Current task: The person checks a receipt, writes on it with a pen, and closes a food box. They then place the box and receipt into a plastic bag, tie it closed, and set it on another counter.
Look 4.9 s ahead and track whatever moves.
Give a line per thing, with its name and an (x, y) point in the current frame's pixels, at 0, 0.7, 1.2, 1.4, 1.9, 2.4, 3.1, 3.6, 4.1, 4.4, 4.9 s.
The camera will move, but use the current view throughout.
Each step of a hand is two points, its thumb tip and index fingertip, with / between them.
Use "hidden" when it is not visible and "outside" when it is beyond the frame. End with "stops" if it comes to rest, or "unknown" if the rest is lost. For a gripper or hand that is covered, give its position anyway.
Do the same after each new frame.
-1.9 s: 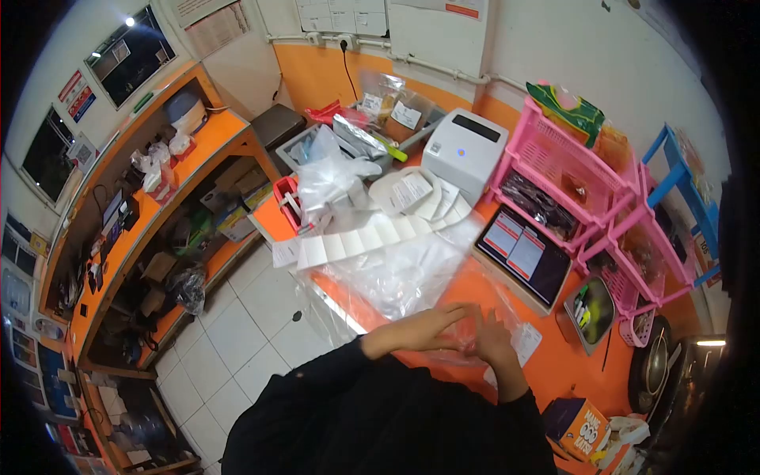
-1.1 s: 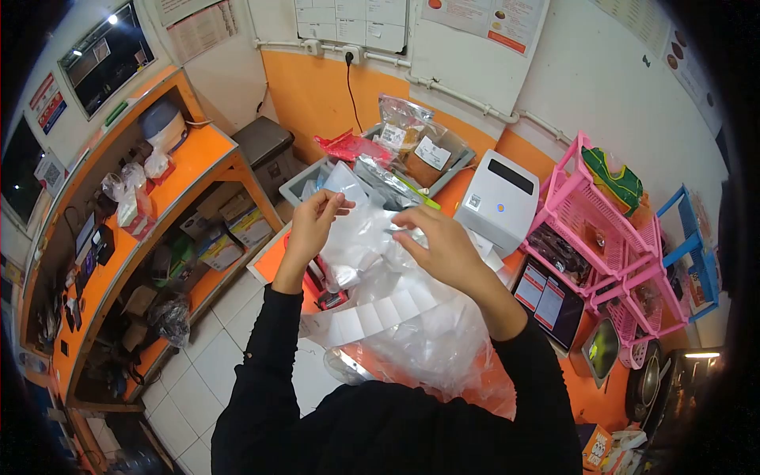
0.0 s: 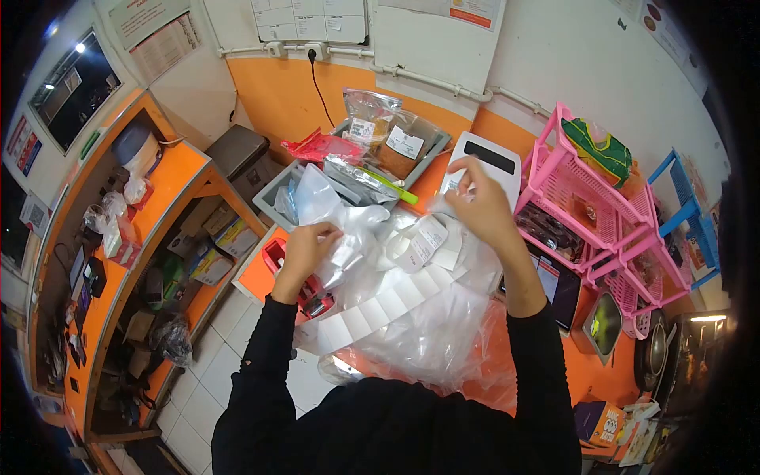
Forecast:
clear plastic carrier bag: (489, 362) (489, 362) (489, 362) (489, 362) (489, 362) (489, 362) (489, 362) (489, 362) (465, 390) (489, 381) (508, 390)
thin clear plastic bag: (457, 243) (351, 235) (443, 213) (535, 296) (508, 377) (532, 380) (532, 380) hidden hidden hidden hidden
orange Mang Katsu box stack: (600, 423) (600, 423) (600, 423) (600, 423) (600, 423) (600, 423) (615, 428) (500, 366) (505, 371) stops
left hand: (341, 235)/(336, 232) (354, 225)/(341, 207) (331, 245)/(331, 242) (353, 238)/(346, 249) (377, 261)/(398, 235) (592, 420)/(601, 394) (605, 428)/(599, 400) (483, 360)/(473, 342) (450, 352)/(446, 344) (459, 343)/(457, 349) (516, 371)/(524, 346)
right hand: (447, 190)/(453, 179) (347, 204)/(356, 200) (480, 168)/(486, 188) (587, 290)/(591, 303) (523, 386)/(523, 373) (625, 438)/(616, 437) (637, 435)/(623, 429) (540, 370)/(521, 362) (522, 370)/(525, 368) (543, 373)/(541, 378) (551, 379)/(549, 373)

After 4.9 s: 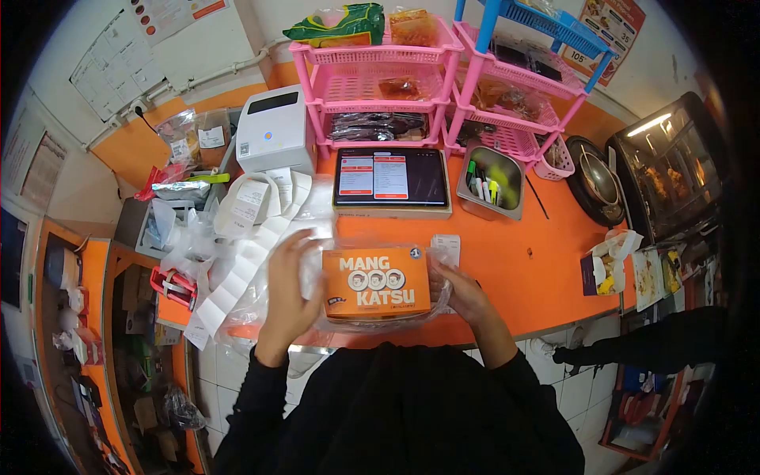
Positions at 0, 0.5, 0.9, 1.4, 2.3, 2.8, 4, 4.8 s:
clear plastic carrier bag: (378, 297) (420, 279) (434, 284) (445, 282) (387, 297) (382, 295) (376, 304) (396, 284)
orange Mang Katsu box stack: (375, 284) (392, 288) (408, 286) (396, 285) stops
short white receipt: (445, 254) (445, 254) (445, 254) (445, 254) (351, 197) (401, 269) (395, 280) (412, 269)
left hand: (327, 273)/(315, 244) (414, 313)/(421, 268) (377, 322)/(371, 285) (320, 267)/(311, 275) (314, 245)/(303, 209) (311, 268)/(307, 227) (317, 263)/(315, 237) (311, 322)/(299, 279)
right hand: (437, 264)/(437, 259) (483, 223)/(486, 215) (531, 239)/(535, 229) (571, 243)/(572, 229) (414, 262)/(405, 250) (443, 294)/(431, 278) (396, 290)/(388, 277) (383, 296)/(370, 282)

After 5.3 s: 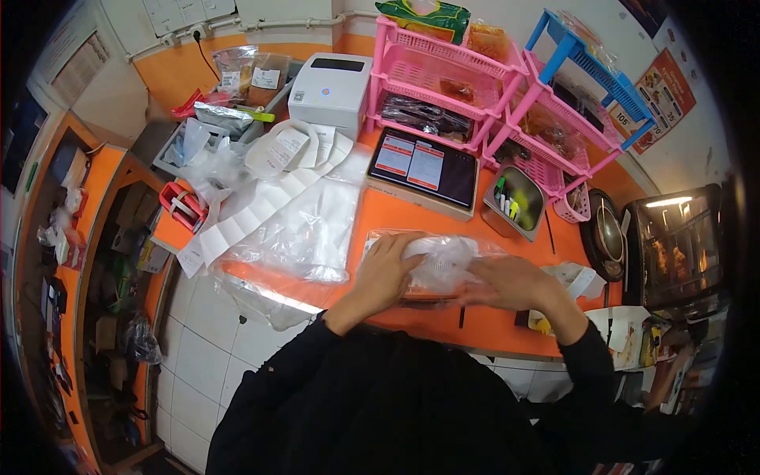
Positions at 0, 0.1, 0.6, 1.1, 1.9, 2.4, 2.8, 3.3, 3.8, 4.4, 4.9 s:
clear plastic carrier bag: (437, 266) (443, 272) (450, 271) (464, 268) (413, 246) (417, 244) (405, 240) (410, 243) stops
orange Mang Katsu box stack: (427, 271) (431, 275) (429, 273) (430, 269) (428, 260) (408, 250) (401, 236) stops
short white receipt: (430, 255) (433, 258) (429, 257) (412, 255) (452, 251) (395, 230) (387, 216) (391, 221) stops
left hand: (406, 278)/(425, 251) (410, 281)/(432, 259) (458, 298)/(472, 267) (448, 274)/(458, 265) (426, 279)/(425, 237) (421, 249)/(421, 225) (411, 236)/(418, 218) (408, 232)/(412, 215) (403, 237)/(407, 219) (406, 230)/(413, 213) (399, 237)/(404, 221)
right hand: (468, 304)/(472, 276) (483, 326)/(485, 288) (503, 317)/(489, 296) (465, 305)/(479, 239) (416, 241)/(426, 232) (454, 196)/(441, 199) (459, 194)/(459, 182) (500, 190)/(498, 181) (507, 213)/(507, 213) (511, 203)/(509, 202) (513, 212)/(514, 213)

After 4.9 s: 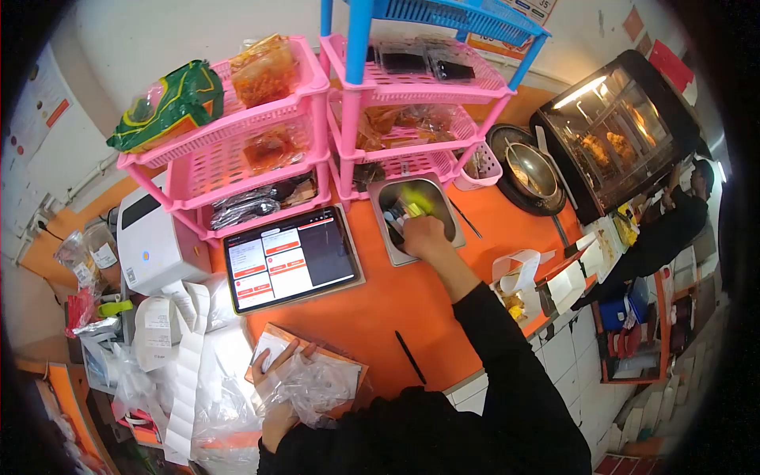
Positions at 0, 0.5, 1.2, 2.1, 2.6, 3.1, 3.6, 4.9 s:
clear plastic carrier bag: (311, 384) (310, 382) (314, 379) (304, 382) (311, 392) (322, 386) (321, 387) (297, 376)
orange Mang Katsu box stack: (306, 372) (306, 372) (292, 367) (282, 366) (294, 377) (299, 371) (307, 375) (304, 384)
short white receipt: (285, 354) (284, 354) (278, 352) (269, 352) (284, 360) (281, 355) (287, 357) (301, 381)
left hand: (297, 381)/(292, 360) (298, 382)/(293, 361) (306, 375)/(305, 355) (304, 383)/(305, 367) (323, 406)/(318, 380) (312, 386)/(313, 377) (310, 388)/(307, 376) (296, 387)/(279, 382)
right hand: (409, 239)/(412, 237) (406, 230)/(419, 222) (407, 228)/(412, 225) (420, 229)/(421, 227) (322, 263)/(325, 257) (335, 275)/(339, 269) (343, 273)/(349, 269) (320, 397)/(321, 387)

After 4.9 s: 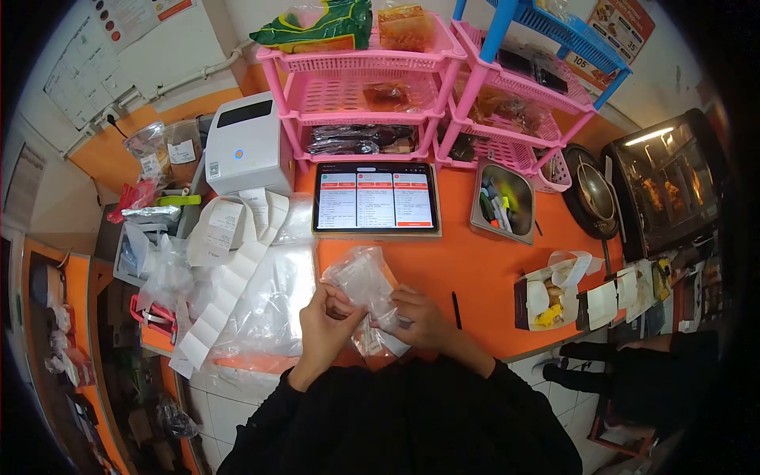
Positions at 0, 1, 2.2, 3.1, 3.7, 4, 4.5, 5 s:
clear plastic carrier bag: (366, 297) (372, 296) (376, 296) (169, 397) (69, 359) (67, 312) (62, 303) (62, 303)
orange Mang Katsu box stack: (369, 306) (375, 313) (379, 301) (206, 362) (93, 357) (80, 314) (66, 302) (66, 302)
short white receipt: (368, 303) (392, 326) (382, 298) (173, 406) (67, 358) hidden hidden hidden
long white receipt: (575, 267) (575, 267) (575, 267) (579, 248) (192, 296) (116, 319) (133, 328) (324, 384)
left hand: (359, 309)/(345, 300) (373, 312)/(370, 306) (368, 311)/(359, 296) (137, 413)/(115, 413) (50, 358)/(46, 354) (49, 312)/(47, 312) (48, 284)/(47, 281) (307, 388)/(312, 339)
right hand: (381, 323)/(385, 313) (391, 305)/(387, 299) (435, 234)/(433, 220) (590, 253)/(591, 240) (188, 321)/(203, 277) (120, 337)/(107, 294) (138, 348)/(124, 298) (321, 415)/(327, 360)

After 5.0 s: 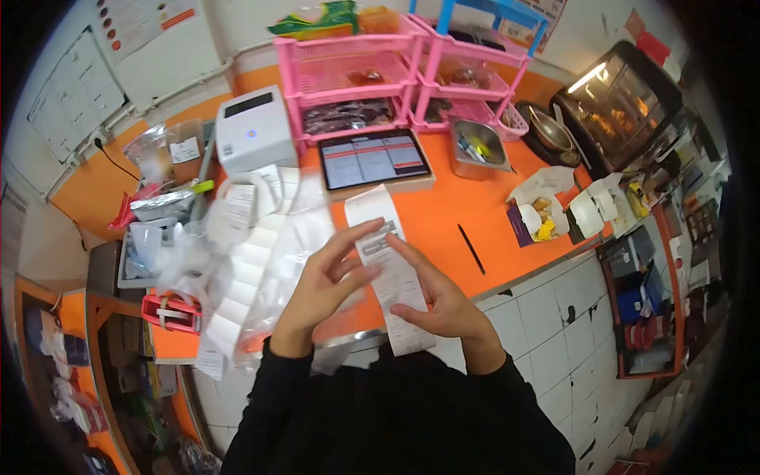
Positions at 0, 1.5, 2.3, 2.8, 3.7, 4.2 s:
long white receipt: (391, 271) (422, 246) (423, 247) (428, 243) (437, 230) (437, 230)
black pen: (471, 248) (452, 235) (457, 258) (428, 244) stops
open food box with rice and chicken: (538, 215) (538, 215) (538, 215) (538, 215) (522, 216) (508, 221)
left hand: (377, 276)/(374, 219) (429, 278)/(406, 225) (429, 280)/(407, 225) (431, 277)/(412, 224) (492, 192)/(486, 195) (472, 210)/(460, 198)
right hand: (395, 310)/(390, 240) (450, 220)/(434, 238) (435, 256)/(447, 262) (436, 244)/(428, 225) (549, 190)/(551, 187) (451, 113)/(447, 113)

